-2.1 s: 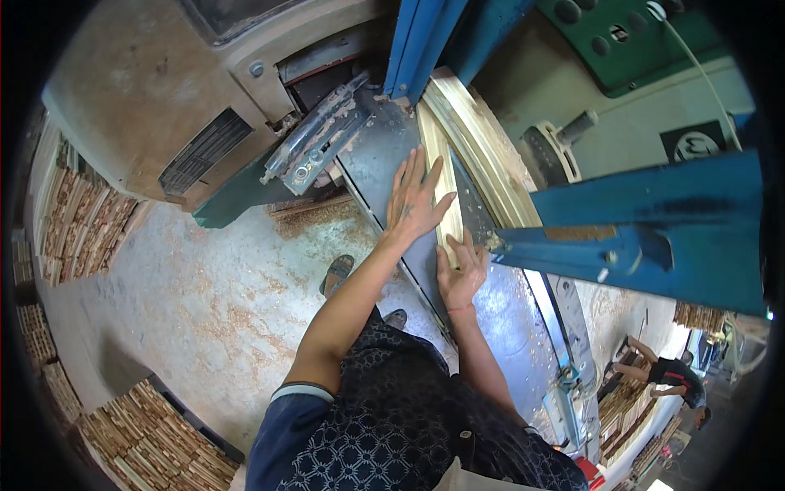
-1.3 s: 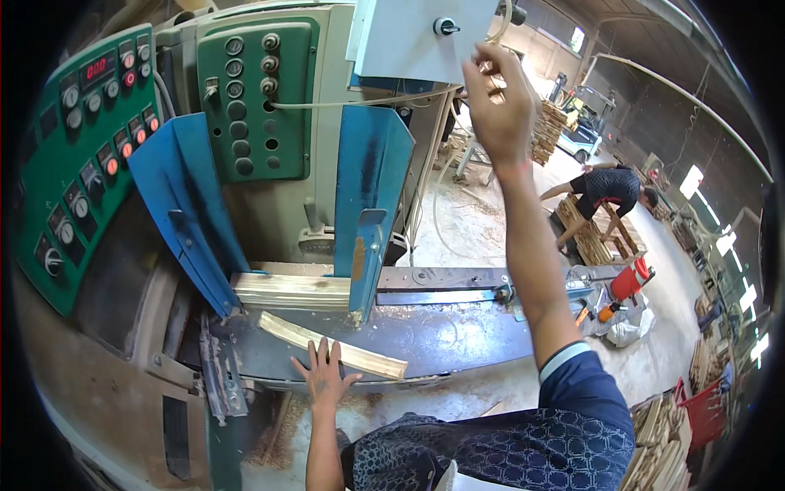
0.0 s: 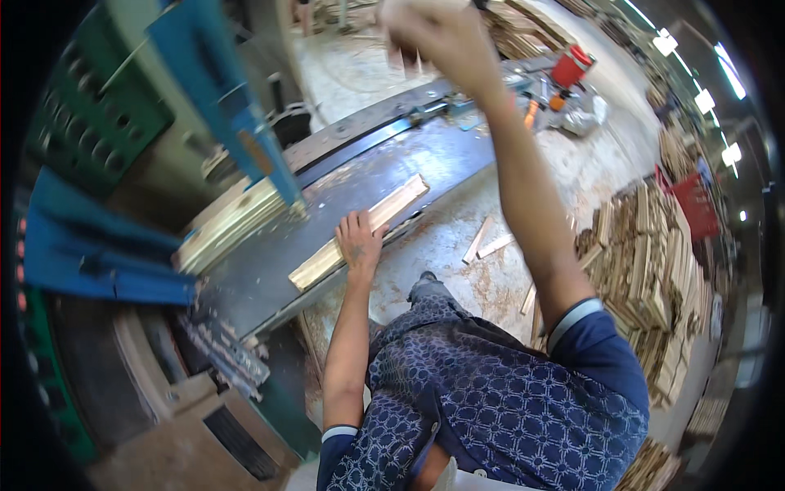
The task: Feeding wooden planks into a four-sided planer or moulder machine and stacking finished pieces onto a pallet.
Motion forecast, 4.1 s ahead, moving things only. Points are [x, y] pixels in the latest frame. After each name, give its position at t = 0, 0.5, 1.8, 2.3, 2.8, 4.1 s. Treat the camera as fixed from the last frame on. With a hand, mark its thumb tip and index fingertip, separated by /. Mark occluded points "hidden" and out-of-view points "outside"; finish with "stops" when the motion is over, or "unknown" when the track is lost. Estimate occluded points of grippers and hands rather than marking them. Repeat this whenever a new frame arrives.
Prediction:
single pale wooden plank: [359, 233] [447, 171] hidden hidden hidden hidden
bundle of wooden planks: hidden hidden [663, 391] [658, 390] [656, 398] [630, 433]
left hand: [391, 228]/[370, 212] [460, 173]/[445, 157] [620, 362]/[607, 361] [647, 383]/[641, 375] [628, 410]/[625, 393] [607, 459]/[597, 445]
right hand: [385, 21]/[391, 42] [488, 300]/[484, 305] [597, 416]/[591, 410] [662, 397]/[654, 398] [653, 400]/[650, 400] [628, 416]/[616, 410]

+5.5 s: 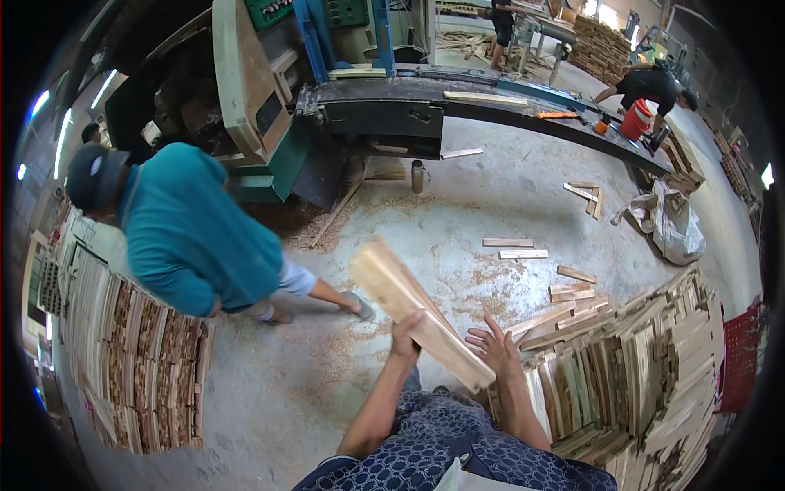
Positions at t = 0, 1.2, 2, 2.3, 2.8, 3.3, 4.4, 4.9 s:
bundle of wooden planks: [421, 314] [342, 5] [355, 58] [357, 62] [354, 63] [357, 67] hidden hidden
left hand: [419, 313]/[420, 302] outside/[339, 5] [347, 52]/[354, 59] [349, 57]/[356, 64] [346, 57]/[353, 65] [345, 72]/[341, 70] [370, 222]/[374, 223] [467, 314]/[466, 319]
right hand: [503, 330]/[479, 319] [444, 134]/[441, 137] [445, 127]/[442, 130] [441, 127]/[440, 129] [440, 127]/[439, 129] [440, 126]/[440, 128] [413, 277]/[410, 279] [404, 398]/[404, 394]

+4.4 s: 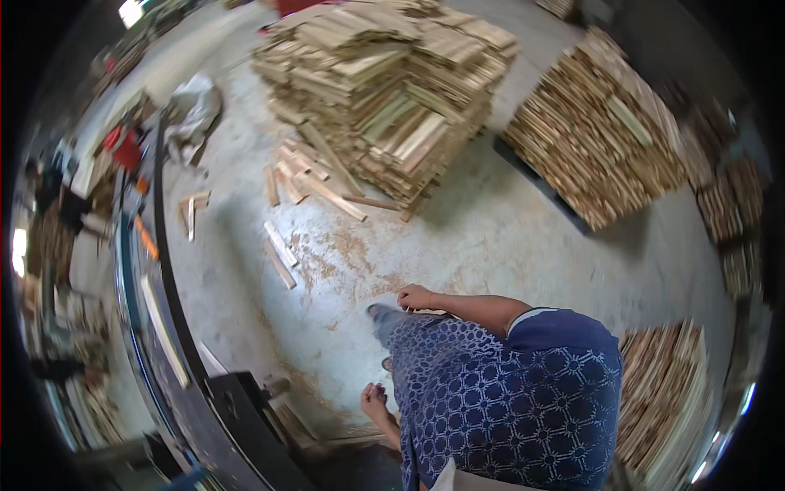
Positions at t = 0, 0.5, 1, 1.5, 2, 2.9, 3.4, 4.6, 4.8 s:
bundle of wooden planks: hidden [465, 54] [465, 54] [463, 60] [478, 63] [481, 68] [489, 128] [358, 451] outside
left hand: [381, 384]/[378, 381] [402, 228]/[401, 231] [442, 102]/[441, 117] [444, 65]/[431, 73] [473, 86]/[444, 88] [450, 83]/[454, 98] [477, 139]/[468, 146] [399, 433]/[372, 451] outside
right hand: [403, 300]/[405, 303] [489, 230]/[486, 233] [509, 98]/[502, 101] [473, 54]/[474, 59] [488, 63]/[483, 63] [479, 57]/[478, 70] [503, 110]/[487, 106] [335, 413]/[310, 428] outside

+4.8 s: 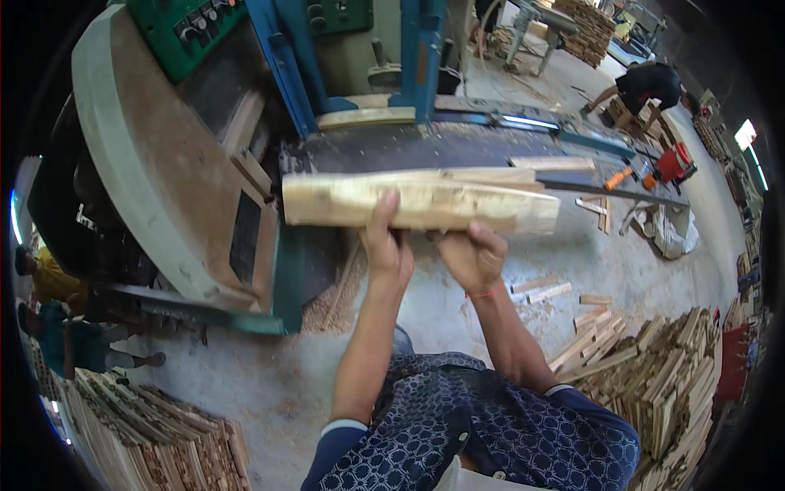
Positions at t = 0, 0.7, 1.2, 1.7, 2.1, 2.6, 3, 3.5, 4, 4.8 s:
bundle of wooden planks: [420, 203] [348, 3] [358, 53] [362, 96] [363, 101] [366, 116] stops
left hand: [385, 195]/[384, 180] outside [335, 39]/[344, 58] [340, 83]/[350, 103] [346, 95]/[349, 105] [346, 113]/[351, 127] [390, 148]/[390, 149] [477, 276]/[477, 277] [536, 408]/[533, 408] [636, 476]/[633, 468]
right hand: [470, 220]/[457, 179] outside [378, 34]/[380, 51] [382, 88]/[379, 99] [383, 92]/[383, 105] [386, 116]/[391, 135] [431, 201]/[429, 203] [488, 328]/[483, 326] [531, 446]/[529, 440] outside

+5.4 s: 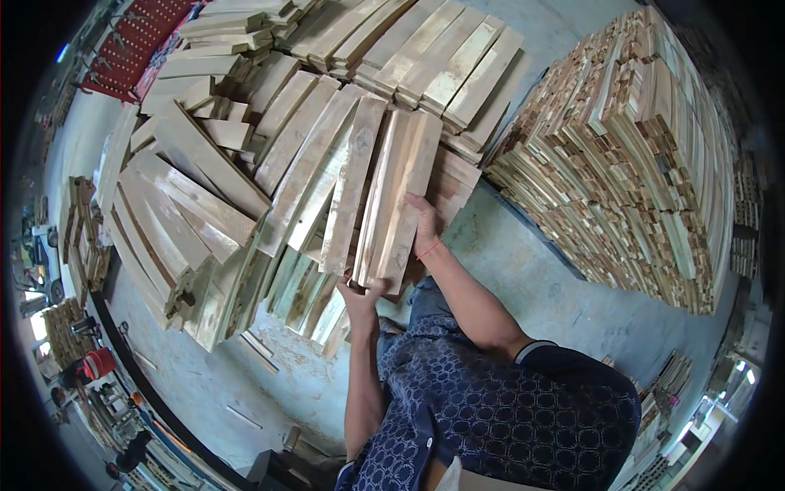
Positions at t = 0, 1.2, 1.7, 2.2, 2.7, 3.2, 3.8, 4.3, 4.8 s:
bundle of wooden planks: [395, 200] [321, 412] outside outside outside outside outside outside outside
left hand: [369, 275]/[351, 271] [308, 425]/[304, 387] outside outside outside outside outside outside outside
right hand: [406, 195]/[390, 190] [337, 430]/[301, 407] outside/[306, 474] outside outside outside outside outside outside

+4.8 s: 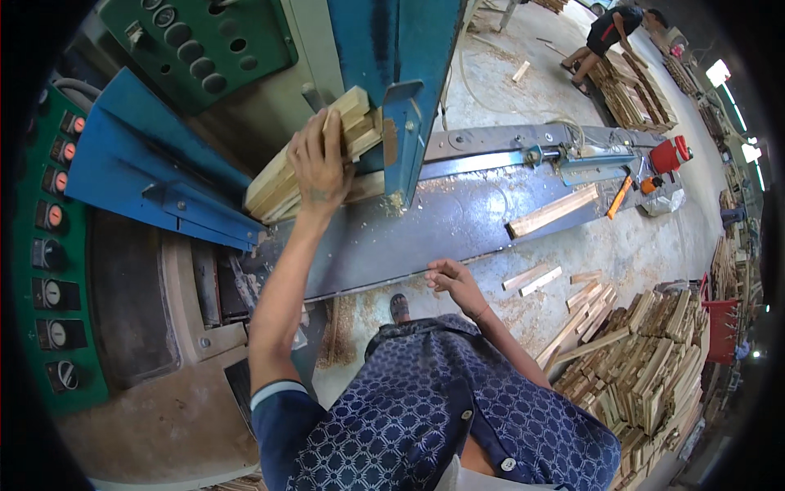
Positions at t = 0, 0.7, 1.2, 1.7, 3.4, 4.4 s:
single pale wooden plank: [553, 210] [553, 210] [553, 210] [553, 210] [342, 233] [385, 243]
bundle of wooden planks: [313, 155] [307, 153] [303, 159] [302, 166] [303, 172] [313, 182]
left hand: [338, 158]/[336, 116] [345, 152]/[355, 110] [329, 159]/[336, 117] [339, 154]/[349, 111] [356, 146]/[360, 115] [351, 172]/[361, 142]
right hand: [432, 275]/[428, 267] [544, 108]/[536, 92] unknown

